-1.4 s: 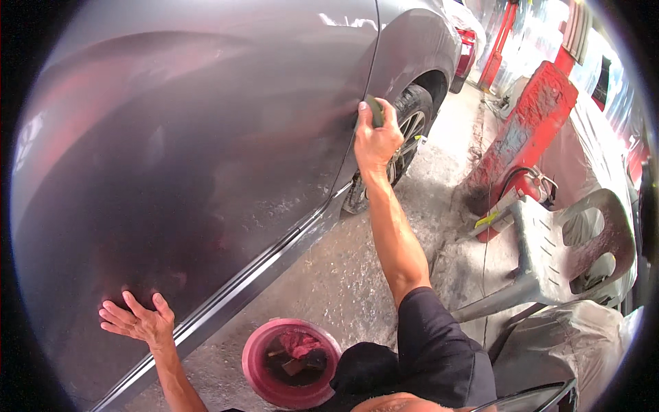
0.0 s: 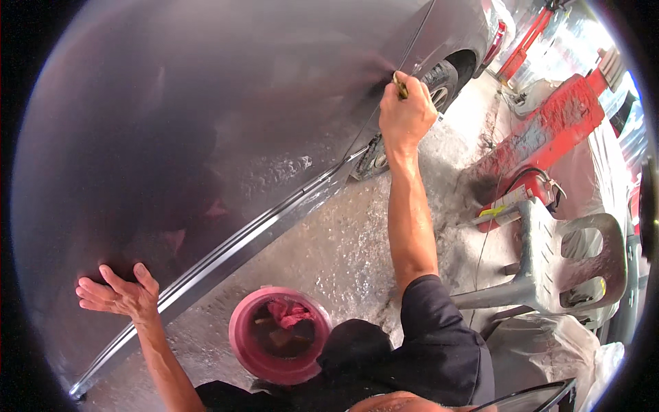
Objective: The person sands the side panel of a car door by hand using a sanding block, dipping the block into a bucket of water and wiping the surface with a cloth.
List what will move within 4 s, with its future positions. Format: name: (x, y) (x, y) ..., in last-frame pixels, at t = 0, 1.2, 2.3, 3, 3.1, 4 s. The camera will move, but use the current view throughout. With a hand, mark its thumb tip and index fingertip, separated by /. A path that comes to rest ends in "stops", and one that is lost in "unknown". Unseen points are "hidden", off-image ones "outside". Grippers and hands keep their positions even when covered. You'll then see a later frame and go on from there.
sanding block wrapped in grey-green sandpaper: (401, 88) (436, 41) outside outside outside hidden
left hand: (135, 259)/(98, 261) (137, 260)/(102, 261) (140, 258)/(112, 253) (147, 255)/(119, 251) (147, 255)/(119, 250) (234, 325)/(222, 304)
right hand: (391, 84)/(397, 77) (424, 35)/(431, 28) outside outside outside (294, 246)/(293, 232)

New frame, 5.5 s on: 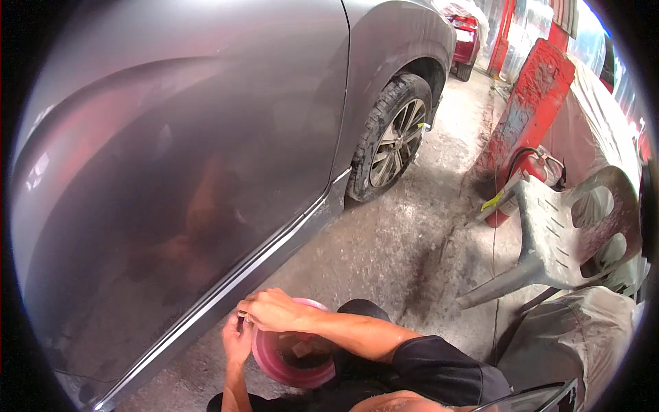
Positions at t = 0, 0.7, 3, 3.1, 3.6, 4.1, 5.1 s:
sanding block wrapped in grey-green sandpaper: (245, 317) (248, 304) (225, 185) (310, 131) (197, 203) (242, 165) (149, 181)
left hand: (244, 312)/(244, 307) (242, 316)/(232, 301) (291, 331)/(280, 305) (293, 337)/(279, 310) (287, 329)/(274, 307) (281, 335)/(268, 309) (272, 340)/(268, 321)
right hand: (251, 313)/(247, 307) (248, 284)/(246, 284) (205, 202)/(217, 160) (293, 114)/(331, 112) (197, 198)/(207, 162) (219, 159)/(256, 127) (132, 198)/(139, 149)

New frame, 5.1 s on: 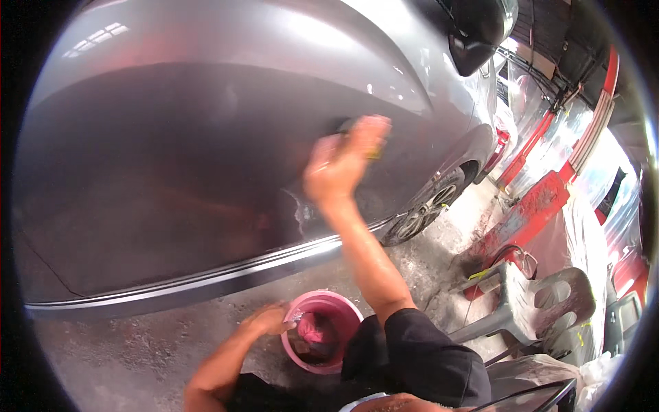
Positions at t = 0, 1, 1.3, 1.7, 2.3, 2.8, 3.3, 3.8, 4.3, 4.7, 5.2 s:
sanding block wrapped in grey-green sandpaper: (360, 139) (330, 148) (374, 132) (414, 127) (292, 167) (408, 172) (373, 186) (390, 178) (383, 176) (405, 181) (369, 189)
left hand: (293, 323)/(292, 305) (296, 326)/(294, 308) (299, 323)/(296, 303) (298, 326)/(294, 303) (303, 330)/(303, 314) (297, 327)/(294, 307) (296, 329)/(292, 309) (295, 328)/(293, 308) (288, 329)/(287, 310) (298, 327)/(293, 305) (290, 328)/(288, 304)
right hand: (322, 135)/(372, 116) (301, 160)/(338, 120) (322, 134)/(371, 109) (382, 103)/(415, 98) (317, 155)/(354, 125) (391, 156)/(415, 157) (368, 175)/(394, 175) (377, 168)/(402, 168) (393, 160)/(408, 168) (393, 166)/(408, 174) (372, 185)/(395, 178)

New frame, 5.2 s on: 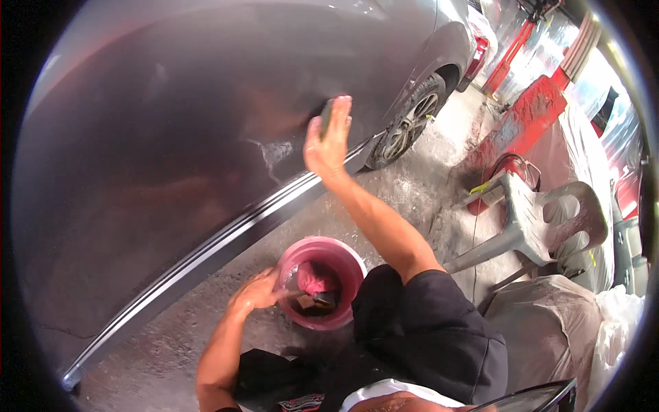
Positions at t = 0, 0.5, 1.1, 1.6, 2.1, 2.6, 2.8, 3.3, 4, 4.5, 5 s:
sanding block wrapped in grey-green sandpaper: (329, 117) (358, 111) stops
left hand: (286, 289)/(280, 264) (292, 288)/(284, 260) (295, 289)/(282, 263) stops
right hand: (330, 112)/(358, 98) (360, 97)/(363, 98) stops

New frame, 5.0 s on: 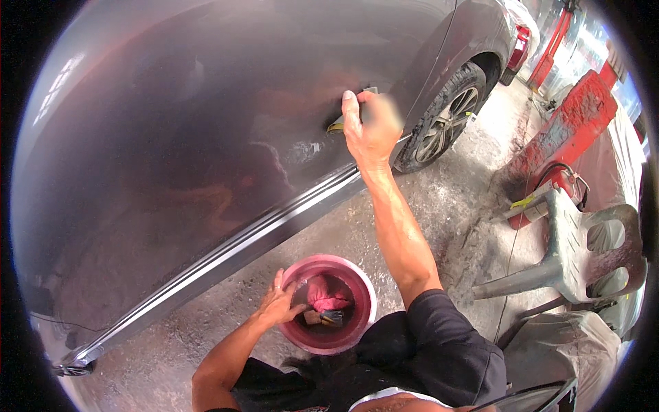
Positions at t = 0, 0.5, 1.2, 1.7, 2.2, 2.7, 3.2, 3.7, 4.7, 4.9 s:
sanding block wrapped in grey-green sandpaper: (356, 110) (305, 265) (333, 306) (406, 96) (289, 117) (370, 74) (357, 79) (352, 82) (399, 82) (169, 200)
left hand: (304, 306)/(296, 278) (296, 286)/(288, 267) (290, 306)/(287, 294) (294, 301)/(291, 285) (298, 302)/(296, 278) (301, 299)/(299, 273) (299, 300)/(299, 272) (300, 300)/(299, 270) (291, 301)/(290, 275) (294, 299)/(292, 273)
right hand: (353, 93)/(360, 95) (306, 258)/(289, 238) (319, 300)/(318, 295) (370, 81)/(400, 66) (289, 106)/(329, 68) (348, 60)/(380, 50) (324, 75)/(345, 61) (322, 78)/(345, 63) (358, 61)/(396, 55) (202, 176)/(199, 125)

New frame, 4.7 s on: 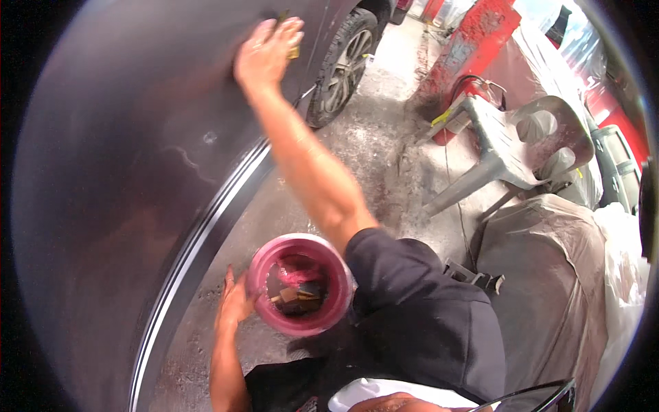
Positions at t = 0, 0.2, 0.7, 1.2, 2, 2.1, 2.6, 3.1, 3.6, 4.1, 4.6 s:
sanding block wrapped in grey-green sandpaper: (285, 39) (107, 239) (210, 66) (228, 103) (265, 114) (256, 159) (231, 252) (190, 191) (166, 245) (194, 204) (149, 247)
left hand: (260, 290)/(247, 265) (261, 286)/(247, 262) (258, 290)/(243, 270) (257, 292)/(244, 273) (245, 298)/(224, 278) (243, 288)/(220, 270) (232, 258)/(205, 249) (212, 192)/(183, 174) (188, 225)/(160, 217) (201, 218)/(191, 185) (169, 250)/(157, 226)
right hand: (242, 32)/(277, 17) (128, 200)/(109, 149) (171, 119)/(188, 68) (207, 94)/(244, 74) (247, 111)/(272, 104) (238, 154)/(253, 145) (233, 229)/(227, 248) (246, 275)/(242, 263) (247, 286)/(237, 270) (245, 286)/(233, 268) (246, 289)/(238, 275)

